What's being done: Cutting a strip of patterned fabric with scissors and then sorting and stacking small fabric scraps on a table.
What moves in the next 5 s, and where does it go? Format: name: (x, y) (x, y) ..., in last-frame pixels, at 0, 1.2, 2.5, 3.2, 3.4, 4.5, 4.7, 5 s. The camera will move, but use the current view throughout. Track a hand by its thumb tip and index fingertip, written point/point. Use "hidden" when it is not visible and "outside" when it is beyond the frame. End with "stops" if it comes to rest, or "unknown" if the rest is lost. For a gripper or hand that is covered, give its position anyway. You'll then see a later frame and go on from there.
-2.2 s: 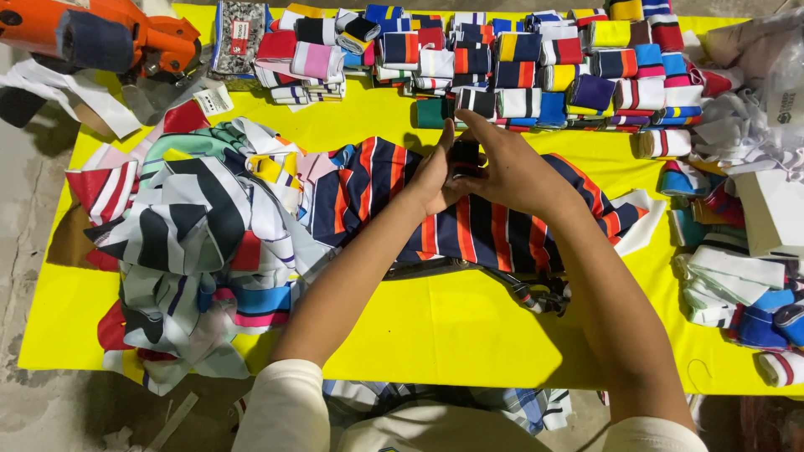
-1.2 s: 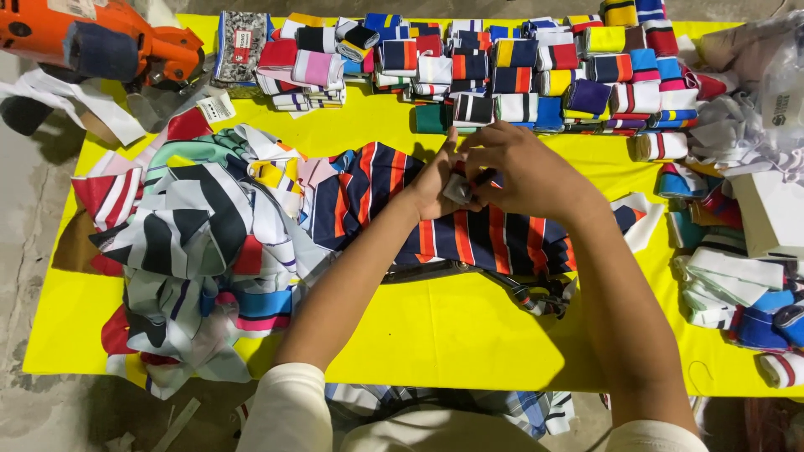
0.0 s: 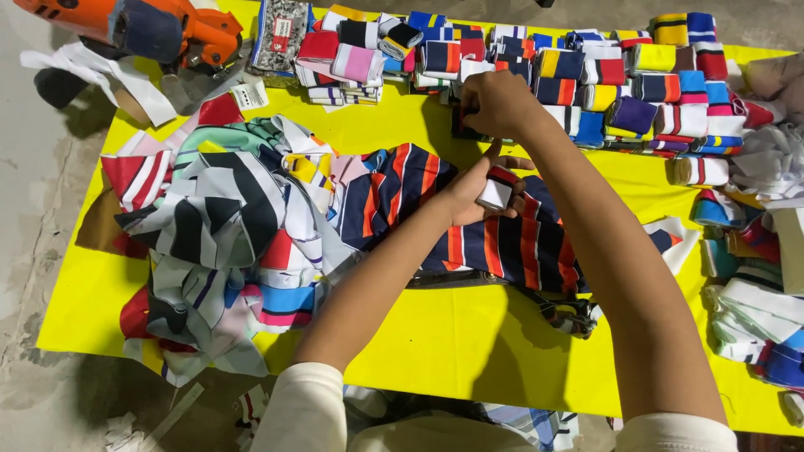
white fabric roll with red and black edge: (496, 190) (504, 158) (468, 112) (472, 118) (472, 118) hidden hidden hidden
pink and white fabric roll: hidden (497, 196) (497, 196) (496, 196) (498, 206) (470, 111) stops
left hand: (499, 139)/(531, 167) (500, 137)/(535, 184) (510, 147)/(541, 178) (472, 130)/(533, 161) (476, 130)/(536, 173) (526, 176)/(545, 185) stops
right hand: (469, 120)/(467, 109) (518, 167)/(514, 150) (474, 105)/(466, 97) (513, 173)/(498, 168) (513, 215)/(500, 198) (473, 112)/(469, 97) (471, 108)/(470, 99) (476, 104)/(466, 101)

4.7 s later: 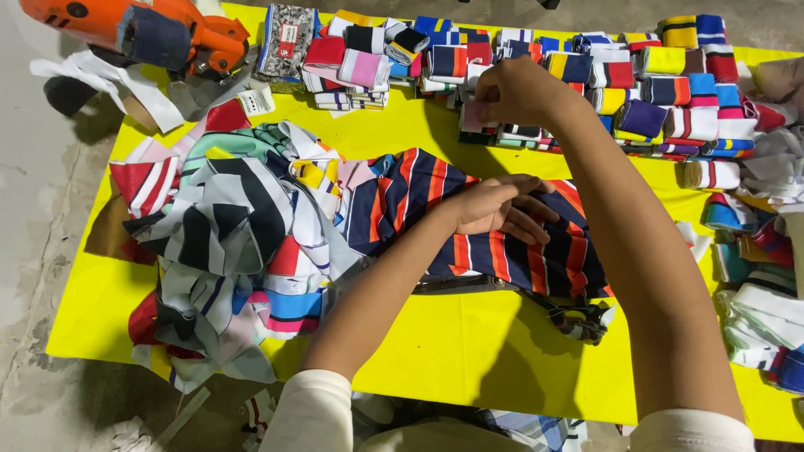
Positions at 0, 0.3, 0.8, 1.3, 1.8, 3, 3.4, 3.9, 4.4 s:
white fabric roll with maroon stripes: (711, 175) (711, 175) (711, 175) (711, 175) (708, 176) (559, 184) (545, 195) (565, 192) (588, 176)
yellow, green and white fabric roll: hidden hidden hidden hidden hidden hidden hidden (547, 205) (543, 188)
left hand: (536, 184)/(556, 189) (539, 182)/(558, 189) (539, 183)/(561, 190) (539, 191)/(556, 195) (537, 192)/(554, 196) (549, 188)/(551, 175) (548, 193)/(549, 189) (553, 203)/(548, 194) (547, 189)/(546, 182)
right hand: (479, 114)/(478, 104) (484, 109)/(473, 106) (471, 118)/(470, 123) (732, 164)/(723, 196) (714, 181)/(718, 194) (553, 196)/(571, 161) (563, 210)/(552, 189) (567, 205)/(562, 187) (592, 181)/(589, 175)

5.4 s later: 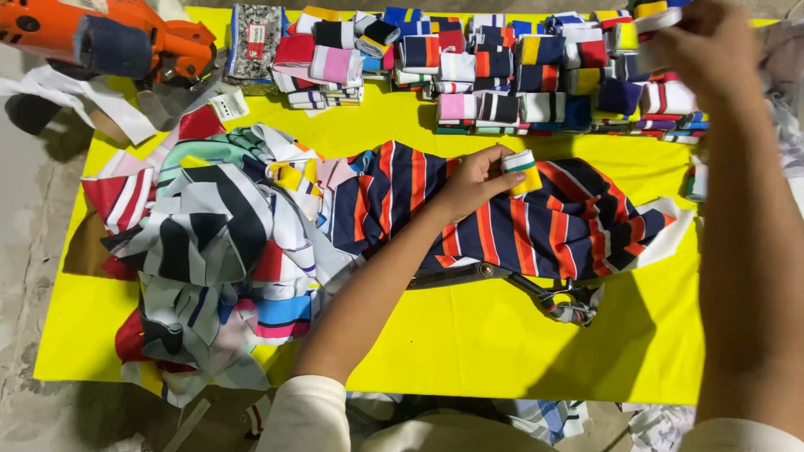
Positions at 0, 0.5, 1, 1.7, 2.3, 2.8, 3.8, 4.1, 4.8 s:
navy fabric with orange and white stripes: (487, 229) (487, 229) (487, 229) (487, 229) (487, 229) (487, 229) (487, 229) (511, 209) (504, 220)
white fabric roll with maroon stripes: (658, 38) (703, 53) (515, 67) (480, 62) (495, 63) stops
yellow, green and white fabric roll: (521, 172) (520, 174) (518, 179) (516, 179) (508, 160) (494, 75) (471, 66) stops
left hand: (523, 177)/(527, 161) (522, 178)/(524, 166) (522, 185)/(525, 171) (515, 185)/(518, 177) (515, 167)/(517, 153) (520, 186)/(523, 171) (479, 201)/(462, 198) (390, 210)/(353, 244) (362, 194)/(352, 198)
right hand: (654, 33)/(659, 14) (701, 43)/(703, 33) (527, 62)/(516, 69) (488, 61)/(476, 49) (506, 183)/(512, 156) (502, 80)/(504, 74) (561, 294)/(580, 279) (550, 292)/(568, 288) (540, 298)/(554, 297)

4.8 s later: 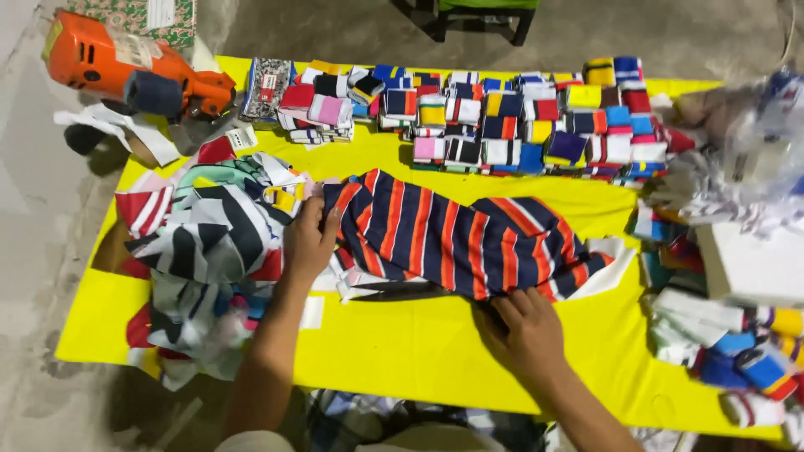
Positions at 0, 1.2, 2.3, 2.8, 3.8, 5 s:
navy fabric with orange and white stripes: (462, 241) (462, 245) (463, 243) (465, 241) (452, 254) (484, 255)
large black tailor's scissors: (437, 290) (437, 290) (437, 290) (437, 290) (459, 309) (402, 199)
left hand: (334, 211)/(327, 214) (344, 210)/(336, 208) (350, 212)/(342, 207) (353, 214)/(343, 203) (325, 168)/(332, 179) (395, 218)/(394, 194)
right hand: (479, 309)/(491, 309) (486, 313)/(490, 311) (484, 317)/(491, 311) (482, 314)/(489, 313) (506, 329)/(506, 322) (433, 258)/(420, 248)

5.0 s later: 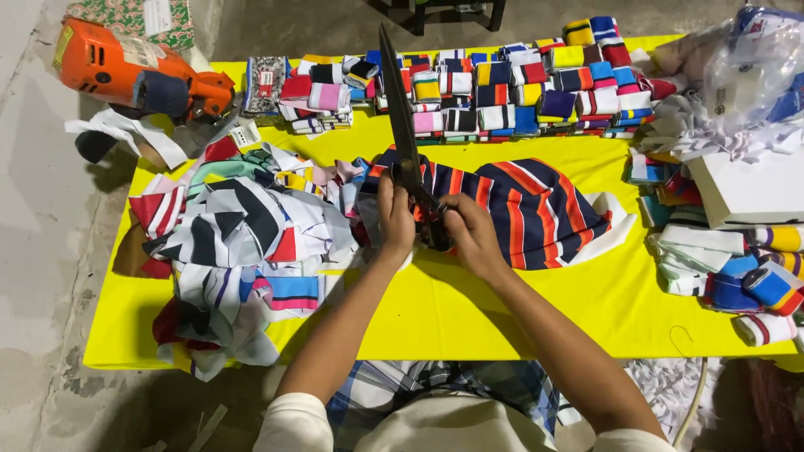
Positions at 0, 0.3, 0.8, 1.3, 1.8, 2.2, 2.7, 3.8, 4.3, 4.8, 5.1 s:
navy fabric with orange and white stripes: (496, 207) (496, 207) (496, 207) (496, 207) (496, 207) (496, 207) (497, 199) (464, 177) (468, 194) (476, 180) (471, 170)
large black tailor's scissors: (410, 169) (408, 177) (413, 175) (419, 175) (411, 185) (405, 174) (414, 166) (435, 187) (426, 193) (457, 187) (454, 190)
left hand: (405, 188)/(402, 164) (402, 190)/(400, 167) (399, 198)/(394, 172) (407, 198)/(402, 171) (396, 197)/(384, 169) (400, 179)/(398, 162) (377, 150)/(390, 162) (341, 107)/(339, 95) (374, 165)/(358, 173) (341, 106)/(361, 103) (353, 84)/(348, 113)
right hand: (449, 212)/(435, 206) (443, 222)/(423, 209) (426, 254)/(418, 204) (430, 243)/(438, 191) (434, 240)/(441, 186) (463, 236)/(432, 191) (452, 248)/(430, 187) (435, 243)/(417, 222) (439, 248)/(427, 231) (481, 258)/(443, 213) (480, 256)/(441, 213)

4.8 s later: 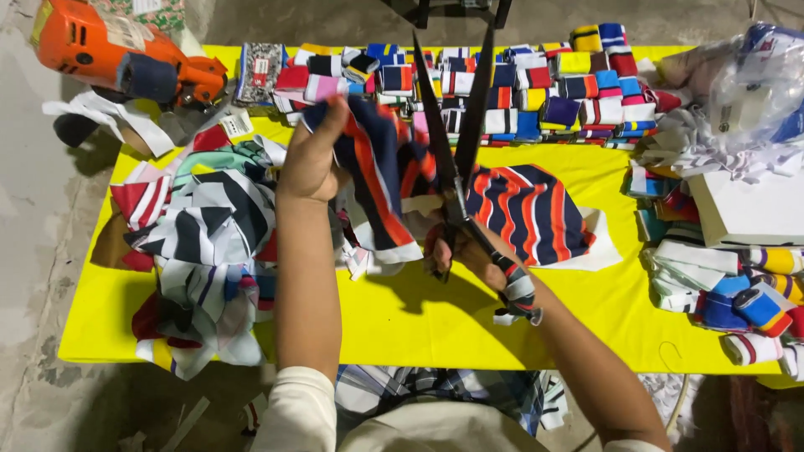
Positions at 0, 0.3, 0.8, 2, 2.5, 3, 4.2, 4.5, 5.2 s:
navy fabric with orange and white stripes: (477, 195) (473, 185) (464, 176) (468, 184) (466, 180) stops
large black tailor's scissors: (455, 195) (453, 198) (447, 213) (449, 212) (438, 205) (428, 192) (432, 187) stops
left hand: (338, 104)/(359, 102) (351, 83)/(345, 113) (367, 115)/(336, 81) (430, 177)/(406, 121) (384, 92)/(391, 120) (369, 87)/(349, 78) (383, 92)/(370, 82) (414, 111)/(390, 85) (406, 108)/(390, 84)
right hand: (476, 271)/(440, 220) (476, 270)/(437, 221) (477, 281)/(434, 240) (474, 272)/(437, 225) (453, 273)/(436, 251) (437, 259)/(426, 227) (451, 268)/(433, 230) (434, 217)/(452, 246) (448, 265)/(434, 228)

